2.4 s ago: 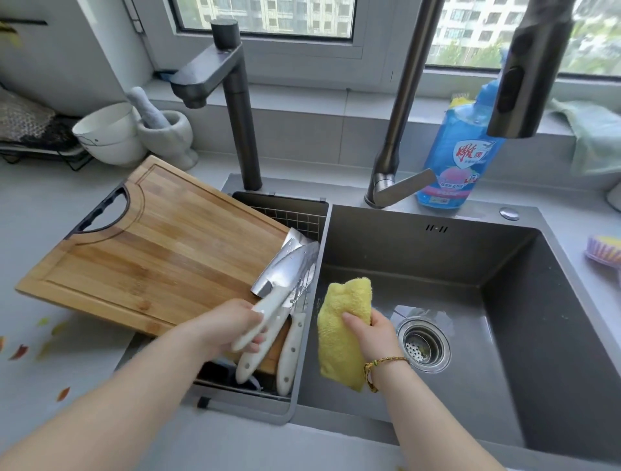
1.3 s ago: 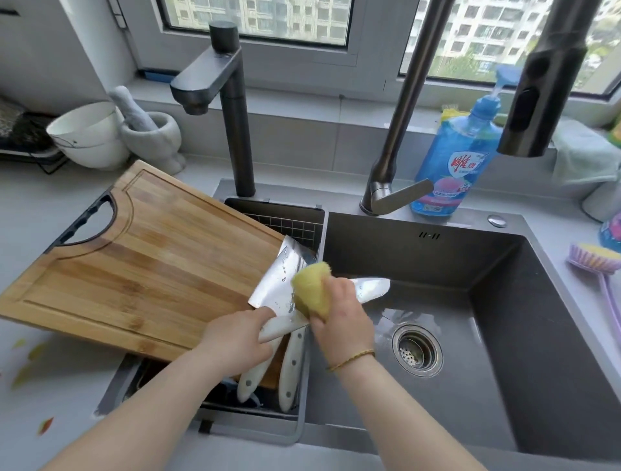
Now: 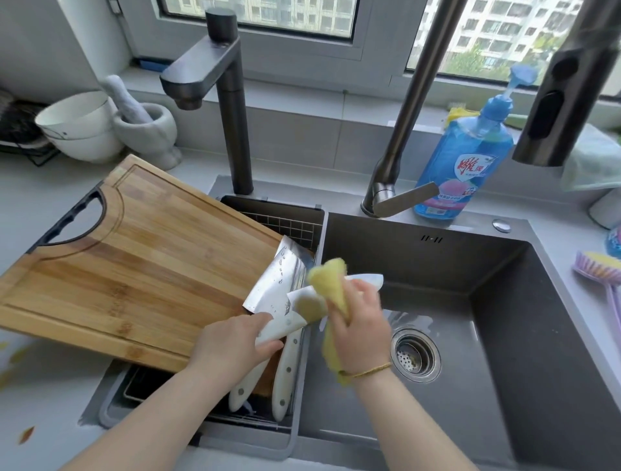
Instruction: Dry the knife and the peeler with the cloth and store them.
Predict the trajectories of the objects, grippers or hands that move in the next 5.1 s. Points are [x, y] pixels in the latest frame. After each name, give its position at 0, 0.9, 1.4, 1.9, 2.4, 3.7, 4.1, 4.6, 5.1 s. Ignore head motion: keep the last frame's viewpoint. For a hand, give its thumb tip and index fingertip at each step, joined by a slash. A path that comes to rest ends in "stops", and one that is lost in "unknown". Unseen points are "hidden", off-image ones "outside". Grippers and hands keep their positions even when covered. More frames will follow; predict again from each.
yellow cloth: [331, 301] [290, 305] [321, 302] [352, 280] [413, 311] [400, 282] [343, 289] [300, 333] [346, 287]
white-handled chef's knife: [303, 309] [314, 300] [301, 309] [306, 309] [308, 309] [302, 327] [301, 328] [286, 333] [307, 335]
left hand: [286, 328]/[275, 313] [286, 328]/[281, 301] [286, 330]/[273, 311] [288, 329]/[274, 312] [285, 348]/[271, 311] [281, 345]/[280, 361] [282, 347]/[276, 361] [281, 347]/[273, 364] [286, 351]/[277, 368]
right hand: [325, 298]/[328, 279] [292, 318]/[290, 310] [324, 283]/[319, 275] [355, 291]/[356, 271] [439, 283]/[420, 286] [408, 279]/[403, 265] [357, 295]/[344, 280] [313, 360]/[296, 337] [354, 303]/[344, 285]

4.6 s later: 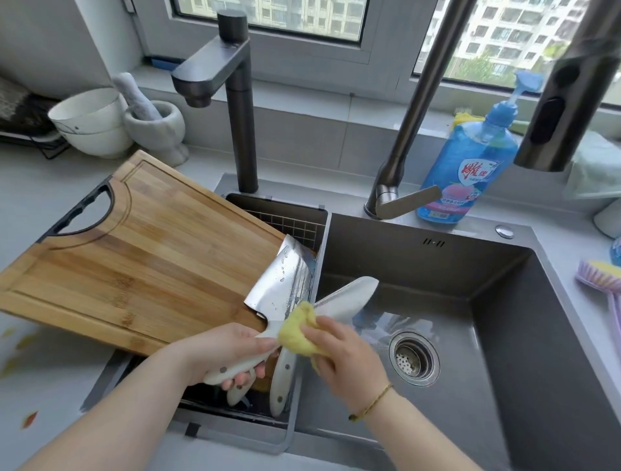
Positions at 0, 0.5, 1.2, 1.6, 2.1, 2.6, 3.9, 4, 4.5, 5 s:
yellow cloth: [300, 330] [346, 287] [307, 325] [204, 326] outside hidden outside outside outside outside
white-handled chef's knife: [286, 330] [307, 332] [228, 301] [110, 312] hidden hidden hidden hidden hidden hidden
left hand: [280, 344]/[272, 360] [285, 348]/[276, 364] [207, 311]/[212, 289] [36, 382]/[43, 319] unknown
right hand: [312, 357]/[296, 334] [354, 302]/[344, 285] [270, 316]/[257, 243] [139, 276]/[162, 247] outside unknown

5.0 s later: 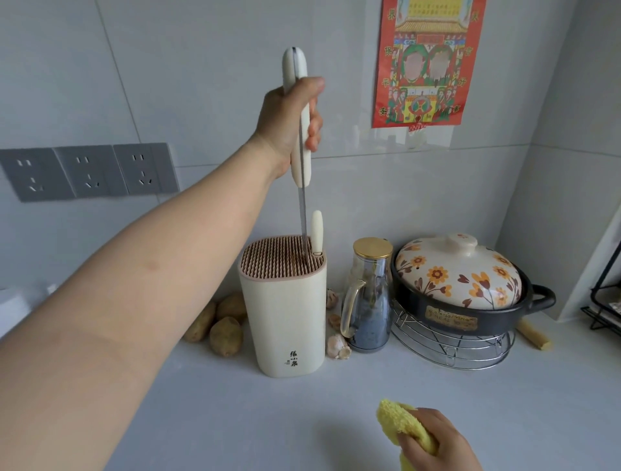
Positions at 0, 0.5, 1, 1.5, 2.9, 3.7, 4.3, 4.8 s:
yellow cloth: [401, 425] [403, 429] [402, 429] hidden [400, 430] [414, 435] outside hidden
white-handled chef's knife: [302, 175] [306, 220] [303, 231] hidden [286, 211] [297, 232] [279, 196] hidden
left hand: [324, 86]/[310, 108] [314, 161]/[307, 172] [313, 186]/[309, 206] unknown
right hand: [398, 434]/[395, 413] [400, 444]/[395, 430] [398, 444]/[391, 431] unknown

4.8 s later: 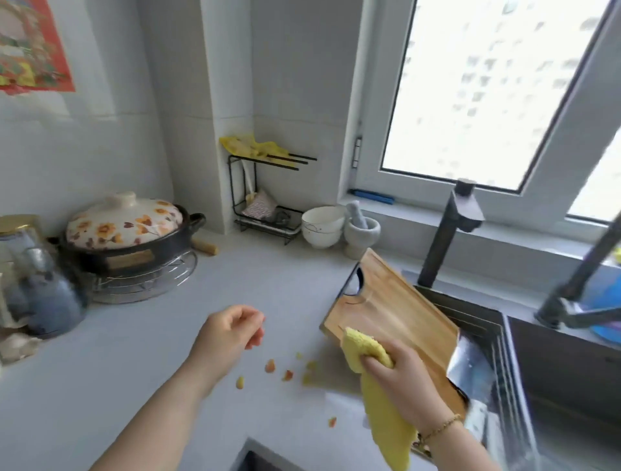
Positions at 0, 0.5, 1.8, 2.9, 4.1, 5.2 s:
yellow cloth: [378, 393] [619, 470] [613, 434] [569, 391] [541, 378] outside
small white-handled cleaver: [470, 381] [470, 381] [494, 373] [505, 397] [500, 400] [523, 382]
left hand: [258, 317]/[264, 327] [506, 419]/[500, 422] [482, 388]/[470, 378] [496, 405]/[487, 399] [494, 408]/[490, 405] [509, 382]/[500, 365]
right hand: [356, 357]/[355, 360] [583, 416]/[579, 409] [604, 393]/[611, 392] [567, 391]/[556, 378] [547, 382]/[536, 378] outside

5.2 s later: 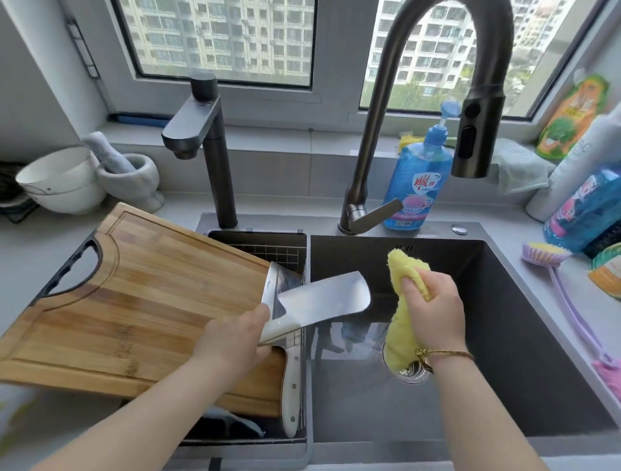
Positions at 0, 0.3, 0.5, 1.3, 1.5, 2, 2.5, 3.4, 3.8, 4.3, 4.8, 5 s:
yellow cloth: [404, 309] [395, 310] [373, 320] [338, 304] [295, 325] [335, 337] [358, 317] [300, 335] [368, 321] [299, 344] [152, 335] [25, 364]
small white-handled cleaver: [309, 308] [306, 306] [300, 321] [295, 328] [287, 329] [299, 331] [298, 333] [286, 331] [307, 332] [270, 342] [95, 354] outside
left hand: [274, 328]/[269, 310] [283, 324]/[272, 348] [282, 331]/[278, 355] [281, 335]/[268, 360] [280, 334]/[270, 359] [282, 336]/[270, 364] [282, 339]/[265, 364] [283, 342]/[264, 367] [286, 342]/[266, 363] [274, 340]/[246, 326] [54, 349]/outside unknown
right hand: [404, 276]/[405, 268] [390, 273]/[393, 262] [359, 293]/[356, 280] [338, 285]/[333, 283] [304, 323]/[297, 315] [336, 342]/[319, 328] [355, 310]/[345, 305] [305, 338]/[293, 325] [359, 283]/[353, 280] [283, 346]/[264, 297] [140, 365]/[151, 327] [14, 383]/[21, 353]

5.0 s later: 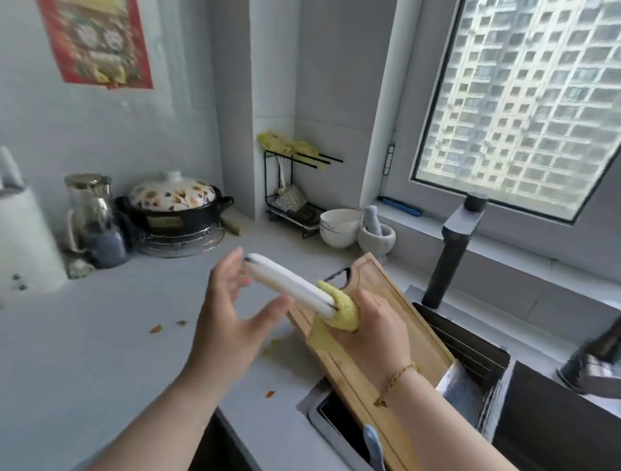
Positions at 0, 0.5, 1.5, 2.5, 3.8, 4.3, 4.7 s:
yellow cloth: [335, 315] [88, 305] [40, 267] [65, 276] [63, 285] [67, 281] [74, 269]
small white-handled cleaver: [310, 296] [63, 275] outside outside outside outside outside
left hand: [304, 297]/[260, 242] [39, 202]/[34, 227] outside outside outside outside outside
right hand: [325, 321]/[337, 308] [71, 311]/[88, 296] [5, 267]/[44, 249] [48, 265]/[64, 267] [40, 271]/[67, 268] [56, 274]/[65, 265] [68, 268]/[69, 252]

